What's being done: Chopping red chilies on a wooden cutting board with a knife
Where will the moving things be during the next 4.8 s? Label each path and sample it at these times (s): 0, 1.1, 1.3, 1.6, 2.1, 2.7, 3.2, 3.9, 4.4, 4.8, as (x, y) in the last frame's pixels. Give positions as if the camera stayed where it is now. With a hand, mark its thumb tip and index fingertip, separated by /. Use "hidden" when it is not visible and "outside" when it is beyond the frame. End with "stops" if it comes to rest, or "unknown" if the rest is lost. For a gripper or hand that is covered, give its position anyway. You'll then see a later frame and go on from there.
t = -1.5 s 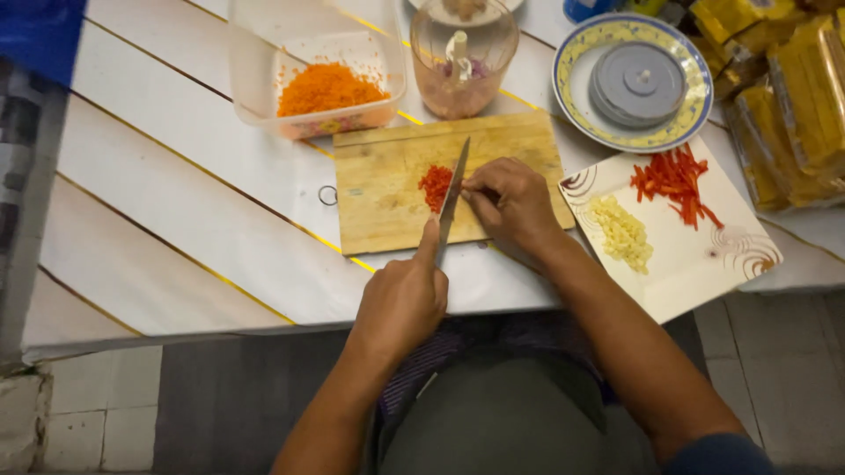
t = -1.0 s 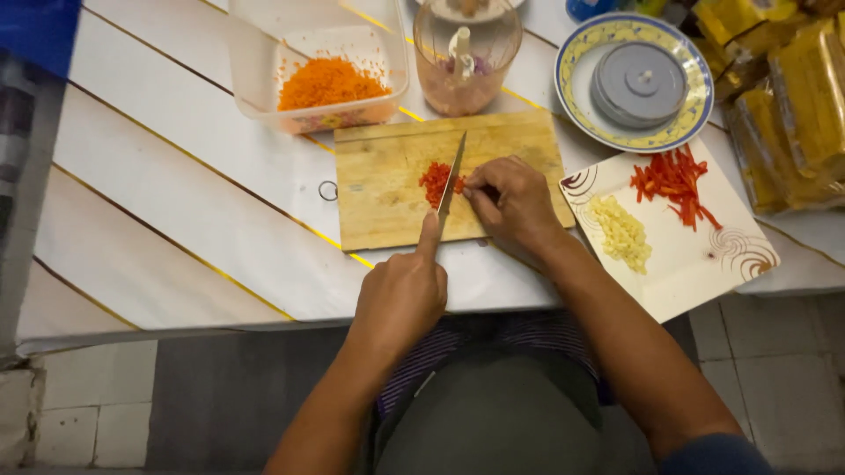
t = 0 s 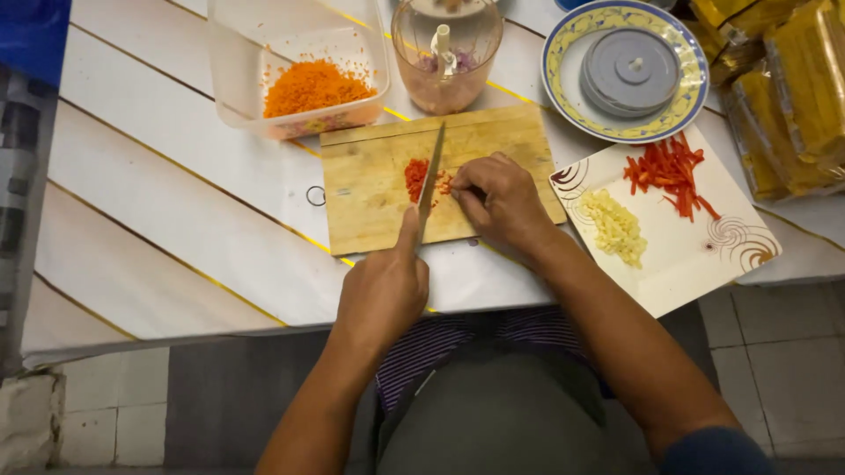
kitchen knife: (428, 186) (438, 201) (436, 194) (433, 190) (440, 185) (441, 182) (435, 187) (436, 202) (436, 190) (442, 190)
left hand: (414, 261)/(412, 210) (414, 284)/(416, 223) (423, 268)/(418, 214) (416, 271)/(414, 214) (422, 275)/(422, 216) (426, 272)/(426, 201) (416, 274)/(416, 218) (418, 284)/(416, 225) (420, 281)/(418, 221) (423, 281)/(424, 220)

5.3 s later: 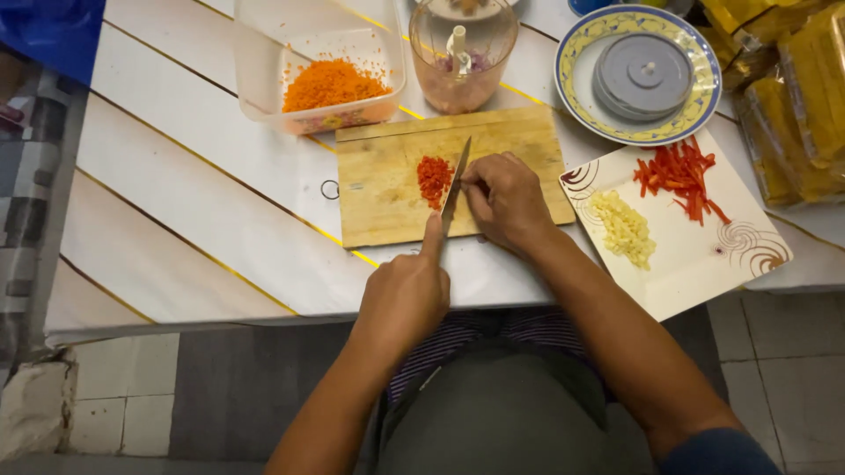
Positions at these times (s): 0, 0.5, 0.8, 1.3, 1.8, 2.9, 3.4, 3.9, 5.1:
kitchen knife: (453, 193) (455, 173) (445, 191) (450, 182) (455, 182) (446, 186) (451, 181) (446, 197) (445, 198)
left hand: (433, 274)/(433, 216) (436, 251)/(437, 200) (426, 268)/(425, 217) (431, 269)/(430, 214) (433, 265)/(437, 203) (430, 270)/(428, 214) (432, 266)/(433, 204) (425, 277)/(423, 220) (424, 276)/(421, 222)

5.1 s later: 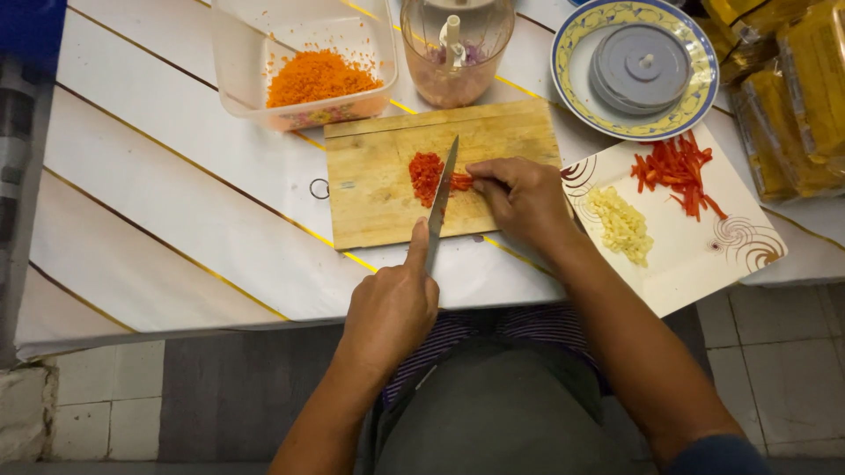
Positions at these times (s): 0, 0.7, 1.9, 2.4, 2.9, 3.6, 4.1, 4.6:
kitchen knife: (441, 197) (441, 196) (447, 180) (442, 178) (451, 181) stops
left hand: (421, 279)/(417, 222) (421, 279)/(419, 222) (426, 265)/(425, 204) (422, 269)/(423, 210) (429, 263)/(431, 204) (424, 267)/(422, 213) (423, 271)/(424, 214) (426, 274)/(429, 214)
right hand: (477, 181)/(467, 175) (453, 188)/(450, 182) (463, 188)/(459, 184) (465, 186)/(460, 179) (465, 183)/(461, 179) (466, 191)/(464, 175) (459, 189)/(456, 183) (460, 185)/(458, 184)

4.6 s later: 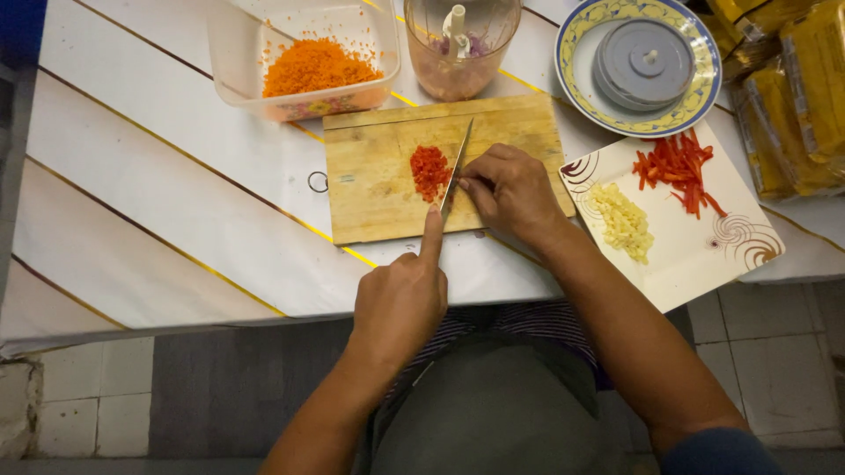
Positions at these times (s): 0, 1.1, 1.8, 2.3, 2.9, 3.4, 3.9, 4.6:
left hand: (429, 271)/(432, 210) (424, 262)/(422, 204) (432, 256)/(430, 197) (428, 265)/(425, 206) (428, 261)/(425, 204) (432, 263)/(432, 205) (433, 254)/(431, 196) (429, 253)/(427, 199)
right hand: (462, 181)/(460, 179) (457, 180)/(457, 178) (459, 178)/(460, 176) (462, 181)/(462, 173) (459, 178)/(465, 174) (460, 178)/(465, 175) (496, 201)/(500, 158) (482, 176)/(475, 166)

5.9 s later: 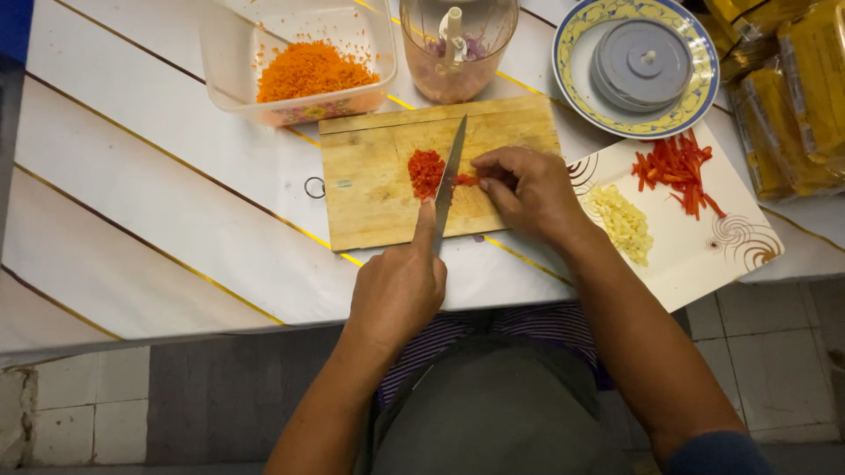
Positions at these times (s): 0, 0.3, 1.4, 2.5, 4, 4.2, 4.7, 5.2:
right hand: (483, 183)/(476, 168) (477, 173)/(472, 164) (461, 189)/(464, 160) (454, 195)/(450, 171) (461, 183)/(457, 173) (463, 181)/(458, 174) (461, 182)/(458, 174) (466, 180)/(464, 178)

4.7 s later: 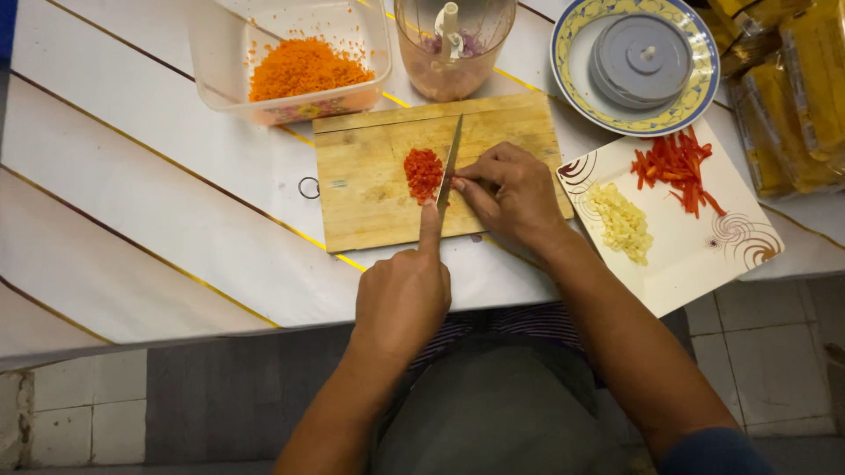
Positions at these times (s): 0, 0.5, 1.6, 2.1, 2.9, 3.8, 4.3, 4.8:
right hand: (458, 182)/(455, 173) (463, 180)/(461, 177) (460, 184)/(459, 180) (464, 185)/(466, 180) (469, 186)/(470, 179) stops

